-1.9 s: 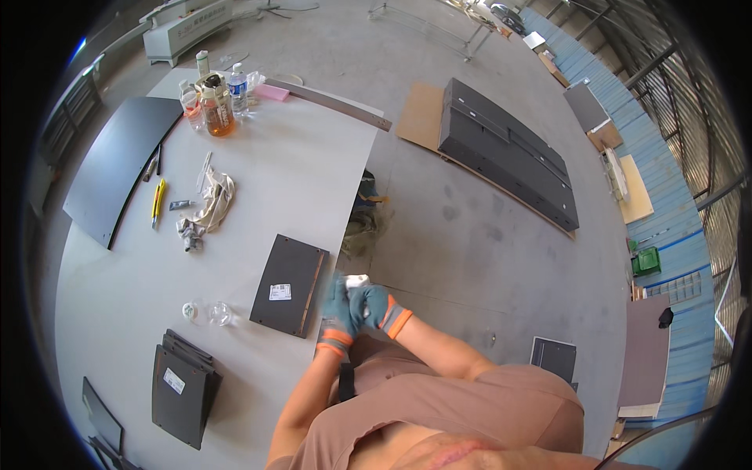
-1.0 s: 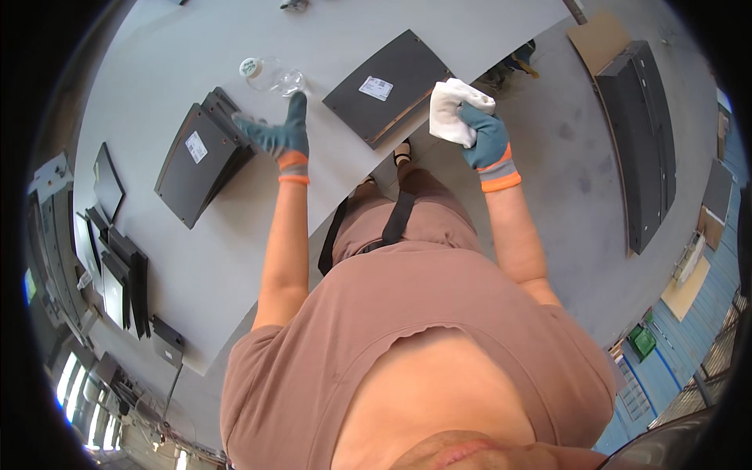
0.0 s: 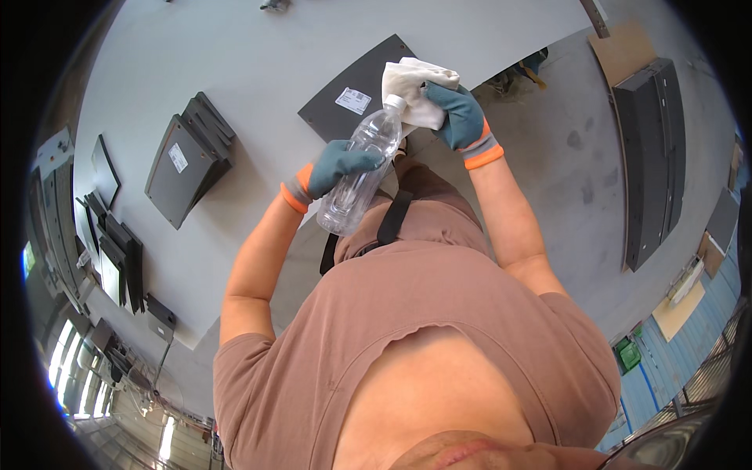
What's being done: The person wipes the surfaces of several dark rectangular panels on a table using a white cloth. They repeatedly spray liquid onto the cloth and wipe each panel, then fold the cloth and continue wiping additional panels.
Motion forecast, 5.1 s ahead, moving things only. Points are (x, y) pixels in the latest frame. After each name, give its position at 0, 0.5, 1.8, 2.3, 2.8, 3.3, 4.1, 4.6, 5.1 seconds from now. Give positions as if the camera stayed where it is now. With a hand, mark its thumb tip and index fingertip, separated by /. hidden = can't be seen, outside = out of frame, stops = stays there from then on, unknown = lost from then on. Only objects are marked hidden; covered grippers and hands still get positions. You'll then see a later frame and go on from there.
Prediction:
white cloth: (415, 90) (417, 94) (352, 71) (383, 47) (392, 49) (391, 47) (397, 58) (381, 42) (411, 72)
clear plastic bottle with white cap: (361, 167) (376, 170) (248, 73) stops
dark rectangular panel with white label: (358, 94) (358, 94) (370, 98) (377, 95) (379, 97) (379, 98) (375, 92) stops
left hand: (375, 157)/(378, 163) (391, 157)/(393, 168) (346, 92)/(322, 78) (344, 92)/(332, 80) stops
right hand: (431, 86)/(416, 72) (434, 91)/(415, 81) (356, 88)/(339, 70) (390, 60)/(376, 47) (393, 59)/(390, 51) (395, 55)/(388, 47) (400, 65)/(390, 57) (385, 52)/(377, 43) (400, 81)/(402, 78)

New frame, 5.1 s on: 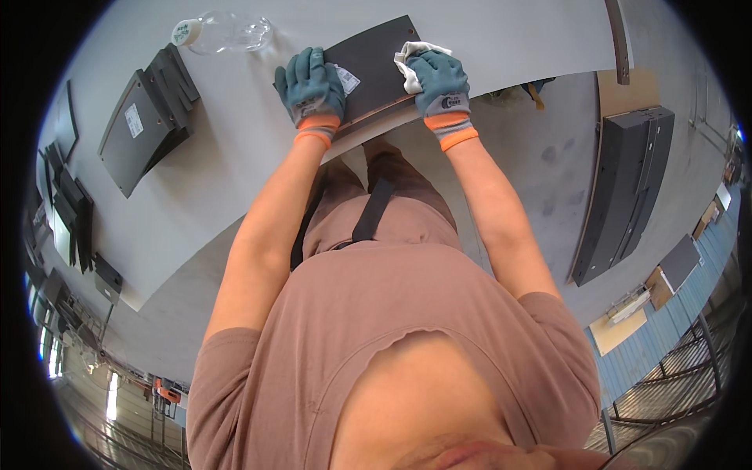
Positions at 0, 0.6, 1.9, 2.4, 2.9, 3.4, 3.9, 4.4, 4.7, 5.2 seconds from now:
white cloth: (414, 63) (383, 87) (427, 55) (425, 64) (414, 94) (394, 24) (295, 73) (449, 127) (441, 88) (303, 73)
dark rectangular panel with white label: (364, 74) (367, 72) (369, 74) (367, 71) (370, 73) (368, 78) (374, 70) (363, 95) (353, 91) (360, 111)
left hand: (329, 66)/(320, 52) (332, 63)/(320, 48) (328, 62)/(318, 47) (329, 62)/(318, 46) (329, 63)/(314, 50) (360, 111)/(349, 82) (352, 119)/(343, 103) (362, 127)/(350, 106) (346, 68)/(340, 40) (311, 89)/(299, 74)
right hand: (398, 70)/(401, 67) (379, 99)/(381, 90) (422, 65)/(423, 51) (417, 72)/(417, 63) (406, 102)/(404, 87) (402, 35)/(400, 20) (306, 75)/(302, 67) (445, 127)/(454, 119) (431, 87)/(442, 76) (298, 89)/(299, 71)

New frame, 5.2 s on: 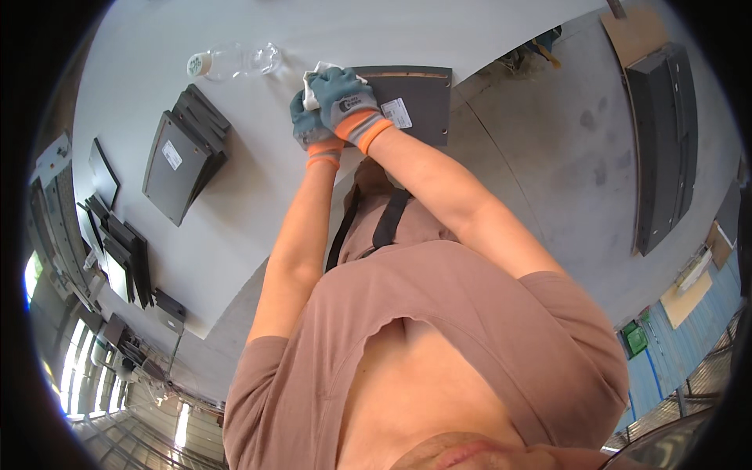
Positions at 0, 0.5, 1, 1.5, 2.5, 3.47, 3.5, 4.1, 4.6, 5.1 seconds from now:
white cloth: (320, 82) (430, 58) (487, 72) (406, 36) (428, 61) (406, 46) (406, 53) (428, 100) (450, 93) (449, 48)
dark rectangular panel with white label: (384, 106) (383, 104) (383, 93) (376, 85) stops
left hand: (332, 96)/(317, 85) (327, 88)/(314, 83) (324, 89)/(310, 84) (370, 61)/(367, 42) stops
right hand: (319, 97)/(316, 81) (426, 70)/(420, 51) (481, 78)/(482, 60) (417, 47)/(398, 28) (432, 71)/(423, 52) (405, 49)/(394, 31) (410, 62)/(397, 44) (420, 110)/(417, 96) (441, 105)/(437, 89) (445, 59)/(443, 46)

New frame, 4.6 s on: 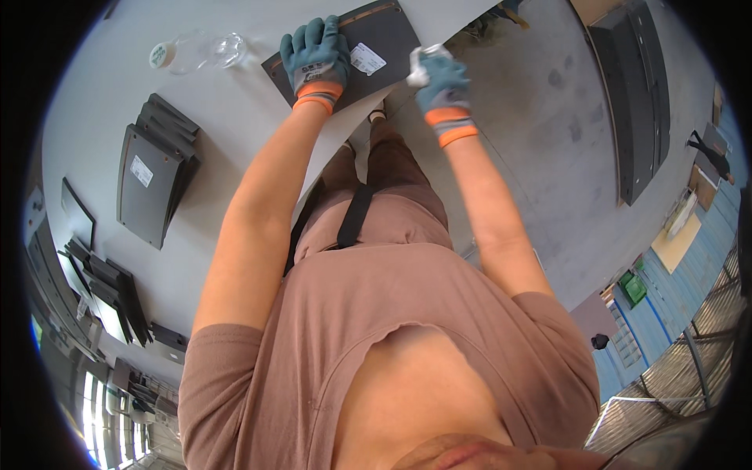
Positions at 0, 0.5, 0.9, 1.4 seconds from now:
white cloth: (423, 63) (417, 18) (376, 18) (342, 42)
left hand: (335, 38)/(330, 21) (339, 40)/(332, 21) (351, 116)/(354, 95) (350, 116)/(356, 97)
right hand: (415, 77)/(409, 61) (415, 30)/(410, 17) (378, 26)/(364, 17) (343, 59)/(331, 52)

